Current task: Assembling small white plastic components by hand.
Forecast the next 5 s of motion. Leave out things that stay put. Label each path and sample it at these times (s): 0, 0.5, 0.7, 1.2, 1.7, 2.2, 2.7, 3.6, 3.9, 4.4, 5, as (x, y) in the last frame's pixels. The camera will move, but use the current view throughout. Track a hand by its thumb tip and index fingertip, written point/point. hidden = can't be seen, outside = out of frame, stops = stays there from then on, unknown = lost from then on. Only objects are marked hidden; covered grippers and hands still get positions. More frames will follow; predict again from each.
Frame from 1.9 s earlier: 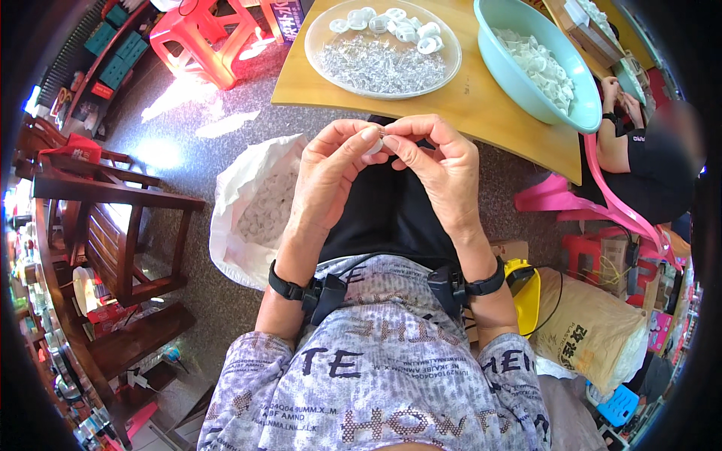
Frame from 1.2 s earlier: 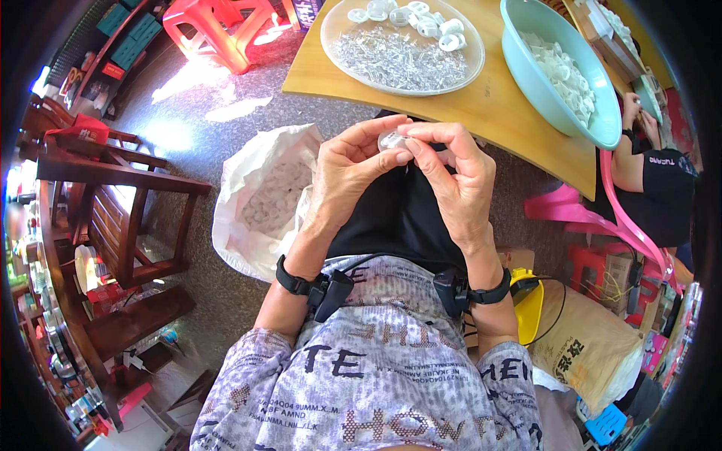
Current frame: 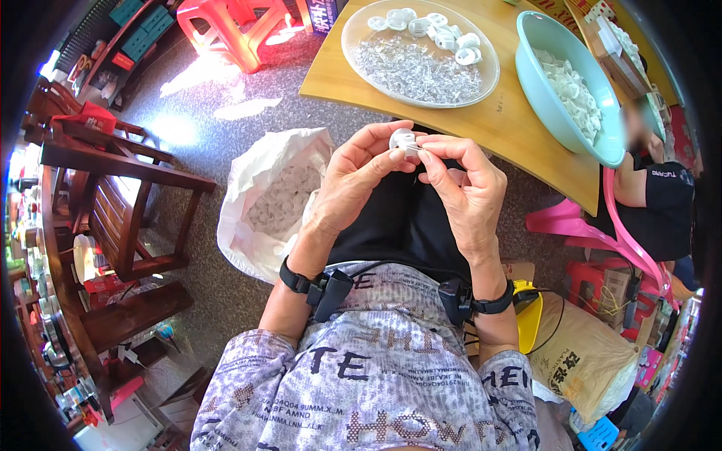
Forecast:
white round plastic cap: (403, 141) (403, 141) (401, 143) (400, 147) (407, 153) (572, 52) hidden hidden hidden hidden hidden
white round plastic cap: (378, 24) (378, 24) (378, 24) (378, 24) (378, 24) (378, 24) (386, 51) (401, 110) (417, 127) (417, 129) (408, 132)
small metal wire clip: hidden hidden hidden hidden hidden hidden hidden hidden hidden (440, 72) (420, 110)
left hand: (399, 151)/(405, 124) (399, 152)/(406, 123) (397, 152)/(406, 126) (399, 162)/(401, 129) (405, 169)/(404, 130) (404, 36)/(391, 14) (382, 36)/(376, 25) (383, 101)/(398, 94) (410, 129)/(417, 111) (413, 132)/(416, 116) (399, 133)/(407, 122)
right hand: (426, 155)/(429, 146) (427, 156)/(428, 148) (426, 157)/(428, 148) (431, 155)/(433, 147) (426, 159)/(427, 151) (583, 64)/(582, 59) (452, 74)/(459, 74) (432, 68)/(438, 72) (442, 79)/(448, 76) (446, 73)/(449, 73) (431, 110)/(426, 107)

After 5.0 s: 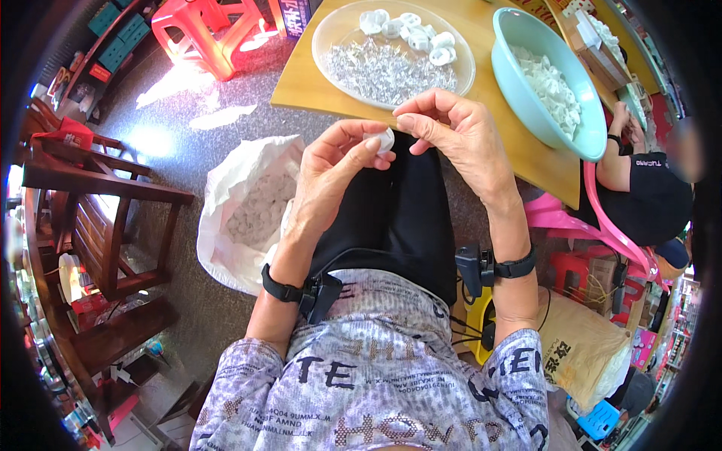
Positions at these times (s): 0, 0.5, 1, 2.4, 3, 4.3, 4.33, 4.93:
white round plastic cap: (382, 140) (393, 150) (396, 151) (391, 153) (396, 155) (510, 81) (527, 68) hidden
small metal wire clip: (394, 116) (393, 139) (401, 133) (404, 153) (405, 155) hidden hidden hidden
left hand: (374, 141)/(382, 129) (382, 147)/(384, 138) (384, 156)/(389, 140) (397, 169)/(393, 130) (397, 172)/(393, 129) (447, 89)/(448, 47) (442, 71)/(442, 33) (416, 52)/(419, 38)
right hand: (406, 115)/(400, 113) (404, 138)/(401, 138) (414, 143)/(413, 136) (417, 161)/(419, 154) (419, 162)/(420, 154) (527, 88)/(517, 83) (542, 78)/(533, 72) (438, 85)/(440, 78)

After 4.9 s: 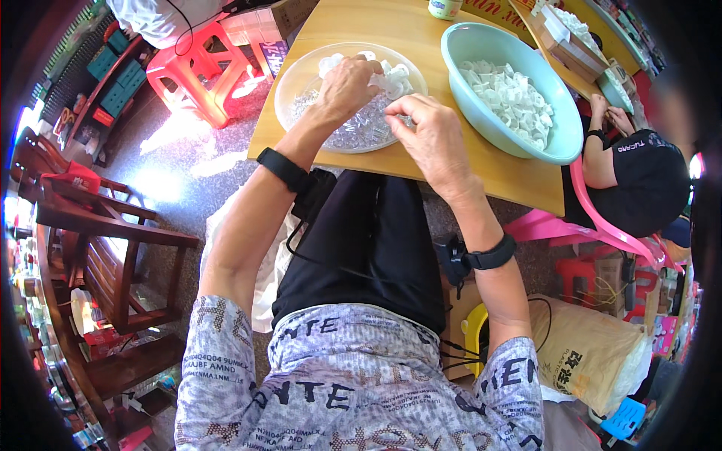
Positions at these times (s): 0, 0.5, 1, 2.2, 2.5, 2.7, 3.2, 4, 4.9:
white round plastic cap: hidden (329, 74) (345, 175) (319, 194) (317, 199) (321, 195) (326, 192) (315, 194) (318, 196)
small metal wire clip: hidden hidden (376, 114) (320, 177) (318, 186) (326, 183) (333, 193) stops
left hand: (376, 86)/(378, 71) (338, 89)/(332, 59) (352, 188)/(335, 152) (309, 183)/(318, 175) (305, 186)/(313, 181) (314, 195)/(320, 180) (335, 205)/(321, 165) (327, 209)/(306, 172) (329, 212)/(316, 184)
right hand: (392, 118)/(393, 111) (372, 127)/(375, 118) (380, 116)/(382, 113) (325, 178)/(329, 170) (325, 190)/(328, 184) (335, 186)/(337, 179) (341, 198)/(342, 190) stops

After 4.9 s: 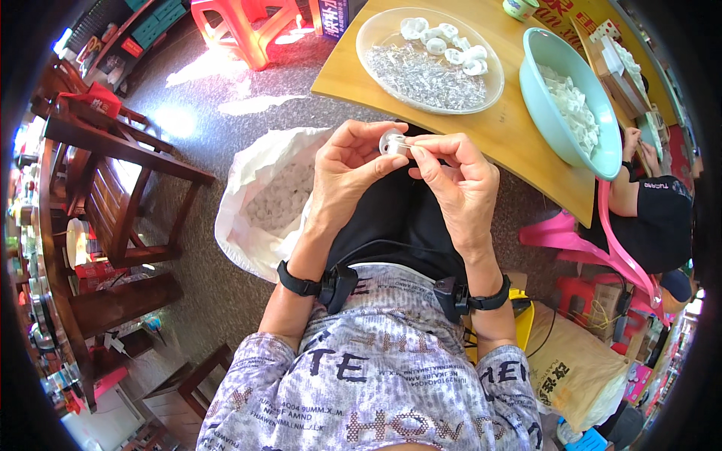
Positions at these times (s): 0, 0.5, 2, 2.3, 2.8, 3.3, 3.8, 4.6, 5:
white round plastic cap: (393, 143) (394, 145) (439, 136) (579, 67) hidden hidden hidden hidden hidden
white round plastic cap: (435, 46) (435, 46) (435, 46) (435, 46) (425, 45) (389, 97) (399, 131) (410, 157) (410, 155)
small metal wire clip: hidden hidden hidden hidden hidden hidden (457, 92) (415, 144) (415, 150)
left hand: (400, 161)/(390, 131) (402, 163)/(391, 133) (438, 156)/(437, 123) (452, 56)/(450, 32) (425, 47)/(423, 36) (377, 104)/(374, 88) (402, 135)/(394, 121) (406, 154)/(407, 144) (418, 169)/(404, 132)
right hand: (420, 152)/(420, 146) (420, 153)/(421, 148) (454, 139)/(456, 137) (591, 75)/(591, 73) (455, 79)/(456, 75) (448, 85)/(451, 82) (461, 85)/(459, 88) (422, 153)/(424, 148) (427, 156)/(428, 150)

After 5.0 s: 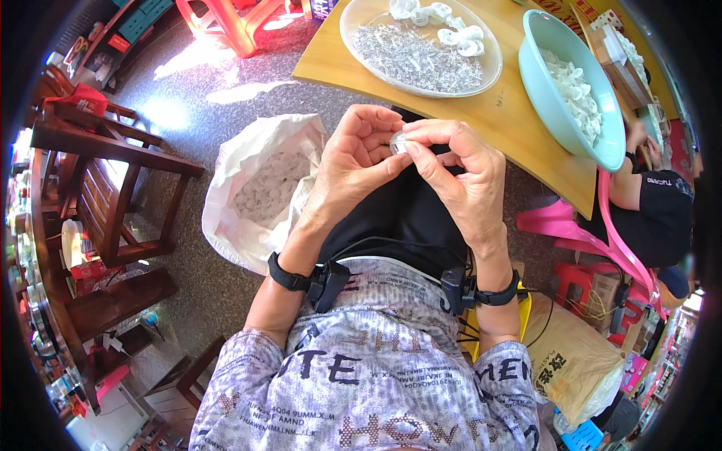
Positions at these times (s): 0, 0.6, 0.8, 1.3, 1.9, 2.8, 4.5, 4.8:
white round plastic cap: (448, 36) (448, 36) (448, 36) (448, 36) (448, 36) (440, 38) (398, 134) (400, 138)
left hand: (407, 157)/(391, 117) (389, 138)/(393, 110) (390, 140)/(395, 106) (398, 153)/(399, 108) (410, 171)/(415, 117) (443, 49)/(443, 34) (390, 126)/(405, 116) (400, 137)/(408, 127)
right hand: (416, 144)/(417, 138) (417, 144)/(417, 136) (416, 144)/(419, 138) (424, 146)/(424, 138) (423, 152)/(423, 145) (502, 67)/(505, 61) (432, 119)/(416, 92) (424, 129)/(407, 101)

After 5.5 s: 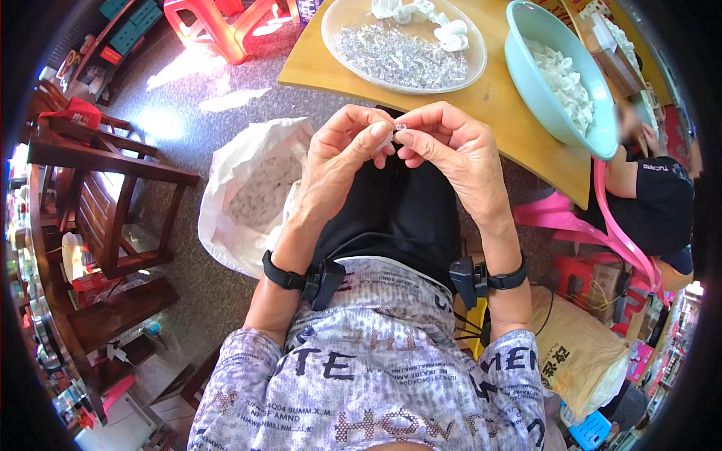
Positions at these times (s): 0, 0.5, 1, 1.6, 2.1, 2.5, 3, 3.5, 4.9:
white round plastic cap: (386, 135) (393, 134) (384, 130) (383, 131) (374, 121) (379, 116) (377, 121) (379, 128) hidden
left hand: (379, 124)/(385, 124) (390, 141)/(397, 117) (372, 129)/(387, 107) (365, 123)/(386, 109) (367, 129)/(377, 96) (366, 124)/(379, 94) (368, 128)/(377, 95) (372, 135)/(380, 98) (456, 53)/(441, 40)
right hand: (405, 133)/(401, 122) (413, 127)/(412, 124) (409, 128)/(409, 125) (400, 128)/(403, 123) (400, 128)/(401, 121) (399, 130)/(402, 121) (402, 135)/(404, 126) (405, 135)/(407, 128) (584, 48)/(591, 43)

